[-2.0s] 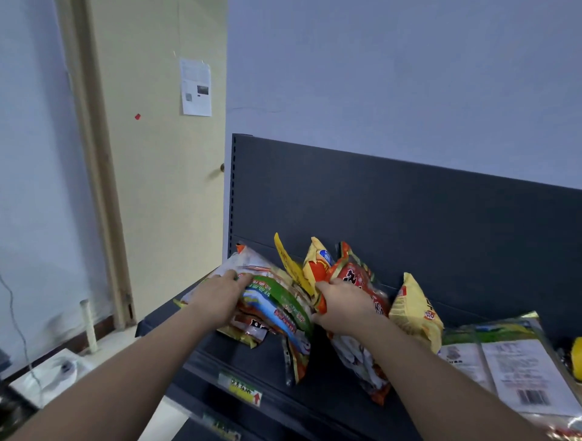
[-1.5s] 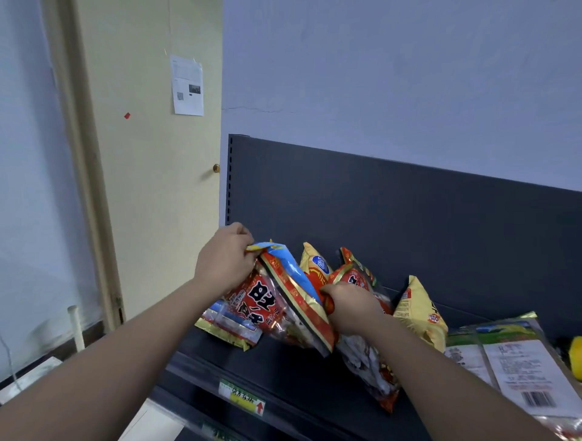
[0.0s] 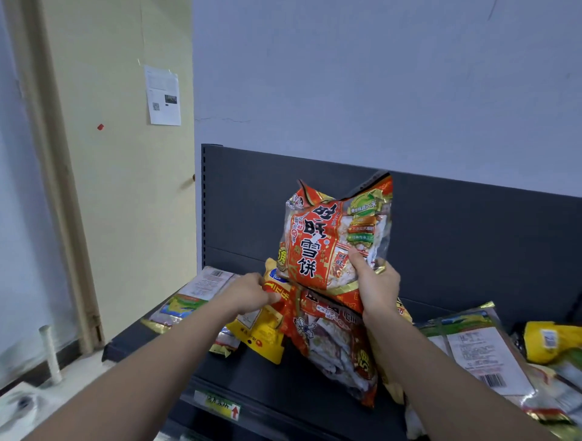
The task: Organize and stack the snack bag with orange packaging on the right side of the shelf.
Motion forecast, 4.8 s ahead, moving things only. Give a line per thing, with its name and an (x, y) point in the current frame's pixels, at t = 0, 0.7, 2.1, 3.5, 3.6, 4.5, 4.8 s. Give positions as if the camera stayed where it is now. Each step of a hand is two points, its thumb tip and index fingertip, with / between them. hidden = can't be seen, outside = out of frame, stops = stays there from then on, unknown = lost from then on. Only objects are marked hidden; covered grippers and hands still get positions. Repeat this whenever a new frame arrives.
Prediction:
orange-red snow rice cracker bag: (335, 241) (350, 248) (467, 296) (485, 350) (490, 354) outside outside
orange-red snow rice cracker bag: (329, 344) (329, 344) (362, 308) (392, 349) (388, 347) (425, 320) (567, 360)
left hand: (281, 292)/(265, 282) (271, 292)/(259, 294) (308, 252)/(318, 246) (405, 384)/(379, 345) (403, 382)/(362, 339) (398, 314)/(374, 299) (504, 339)/(470, 320)
right hand: (346, 245)/(353, 255) (364, 248)/(374, 264) (505, 303)/(498, 313) (514, 351)/(516, 360) (514, 358)/(517, 358) outside outside

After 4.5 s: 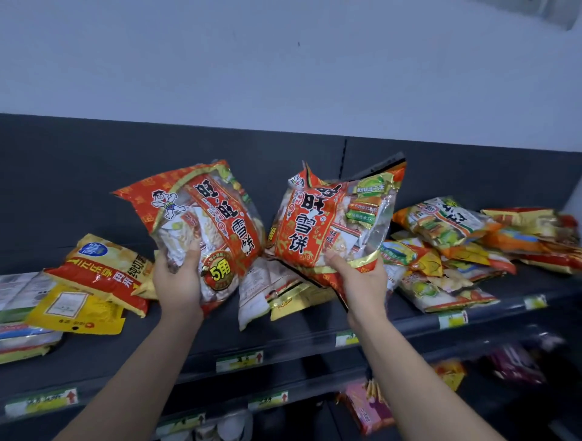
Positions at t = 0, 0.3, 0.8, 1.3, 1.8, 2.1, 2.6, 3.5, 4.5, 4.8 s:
orange-red snow rice cracker bag: (335, 223) (435, 220) outside outside outside outside outside outside outside outside
orange-red snow rice cracker bag: (202, 232) (276, 226) (407, 222) (489, 213) (539, 190) (551, 187) outside outside outside outside
left hand: (196, 239)/(181, 236) (263, 230)/(250, 227) (398, 229)/(379, 225) (477, 215)/(461, 213) (537, 185)/(513, 186) (538, 188)/(533, 189) outside/(569, 184) outside/(577, 183) (581, 184)/(575, 190) outside/(563, 186)
right hand: (325, 253)/(351, 239) (405, 250)/(431, 240) (563, 255)/outside outside outside outside outside outside outside outside

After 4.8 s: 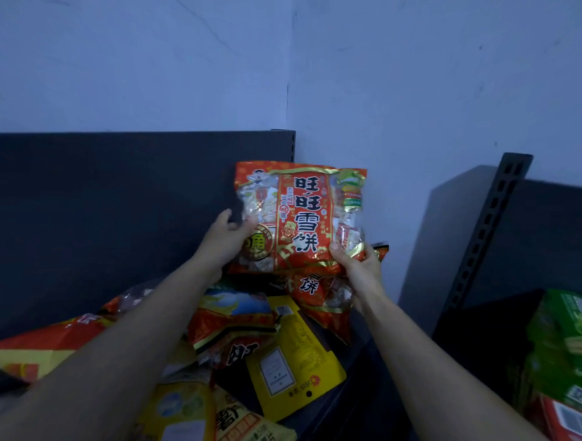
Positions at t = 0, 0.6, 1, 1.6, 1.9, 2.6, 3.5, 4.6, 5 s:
orange-red snow rice cracker bag: (300, 220) (321, 250) (323, 298) (340, 306) (333, 306) (319, 274) (279, 319) stops
orange-red snow rice cracker bag: (227, 326) (227, 323) (217, 278) (215, 247) (219, 241) (225, 245) (249, 217) (306, 237) (303, 241)
yellow walnut pouch: (291, 361) (291, 361) (291, 361) (291, 361) (291, 361) (291, 361) (291, 361) (272, 374) (245, 338)
left hand: (260, 212)/(235, 209) (230, 319)/(232, 288) (208, 236)/(206, 252) (200, 197)/(209, 211) (197, 190)/(211, 199) (200, 201)/(211, 214) (170, 131)/(204, 151) (257, 329)/(246, 313) (236, 282)/(225, 285)
right hand: (327, 245)/(343, 241) (323, 278)/(362, 272) (293, 248)/(305, 236) (253, 293)/(267, 253) (270, 305)/(310, 258) (289, 295)/(281, 266) (269, 250)/(281, 239) (295, 257)/(312, 231) (290, 268)/(291, 237)

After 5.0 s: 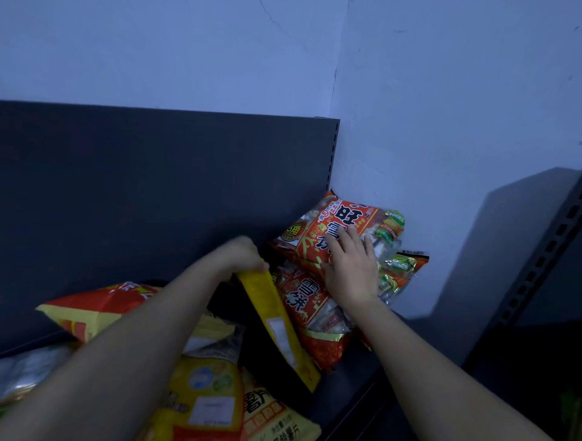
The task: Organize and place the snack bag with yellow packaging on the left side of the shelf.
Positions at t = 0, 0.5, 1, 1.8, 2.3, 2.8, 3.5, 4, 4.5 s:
orange-red snow rice cracker bag: (338, 235) (342, 248) stops
yellow walnut pouch: (277, 326) (236, 257) (237, 256) (220, 273) (200, 266) outside hidden hidden hidden
yellow and red potato chip bag: (114, 311) (114, 311) (114, 311) (140, 368) (100, 390) hidden hidden hidden hidden
right hand: (324, 261)/(328, 230) (311, 280)/(289, 257) (262, 265)/(260, 256) (251, 264)/(244, 270) (236, 254)/(227, 267) (65, 254)/(19, 282) unknown

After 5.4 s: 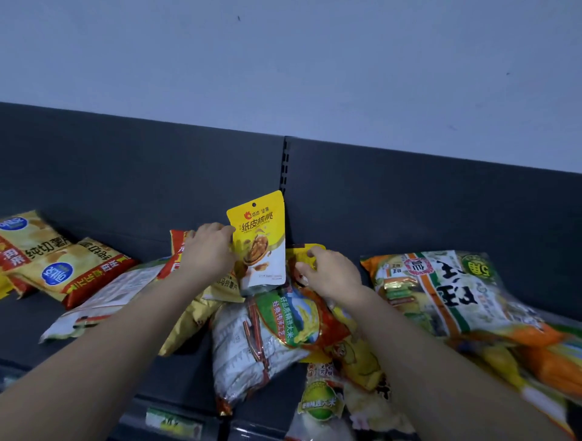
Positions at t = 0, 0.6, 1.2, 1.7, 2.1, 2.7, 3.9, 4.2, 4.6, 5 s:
red and yellow Wangzai mini bun pouch: outside outside outside outside outside outside outside outside (467, 242) (336, 232)
yellow and red potato chip bag: outside outside outside outside outside outside outside outside outside (510, 235)
left hand: (234, 250)/(232, 226) (389, 260)/(384, 252) outside outside outside outside outside (568, 259)/(578, 286) (415, 231)/(421, 265) (289, 227)/(304, 254)
right hand: (298, 260)/(310, 250) (445, 287)/(453, 265) outside outside outside outside outside outside (570, 249)/outside (444, 240)/(502, 182)

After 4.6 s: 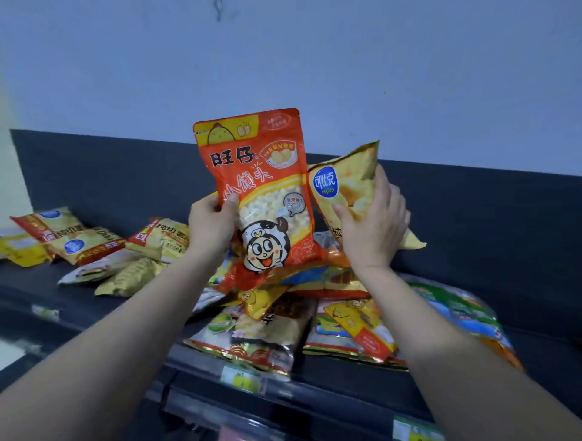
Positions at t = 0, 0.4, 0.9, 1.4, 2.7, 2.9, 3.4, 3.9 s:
red and yellow Wangzai mini bun pouch: (259, 195) (188, 192) (161, 185) (101, 181) (79, 235) (78, 235) (65, 233) (65, 233)
yellow and red potato chip bag: (353, 198) (272, 189) (232, 197) (167, 183) (110, 220) (108, 219) stops
left hand: (232, 190)/(237, 210) (173, 192)/(179, 207) (141, 182)/(149, 194) (75, 169)/(85, 179) (91, 249)/(89, 234) (93, 245)/(92, 236) (100, 225)/(106, 224) (165, 214)/(172, 205)
right hand: (335, 202)/(377, 168) (269, 200)/(292, 162) (231, 190)/(263, 170) (168, 172)/(198, 158) (121, 232)/(128, 220) (122, 227)/(131, 213) (139, 224)/(152, 211) (187, 225)/(199, 208)

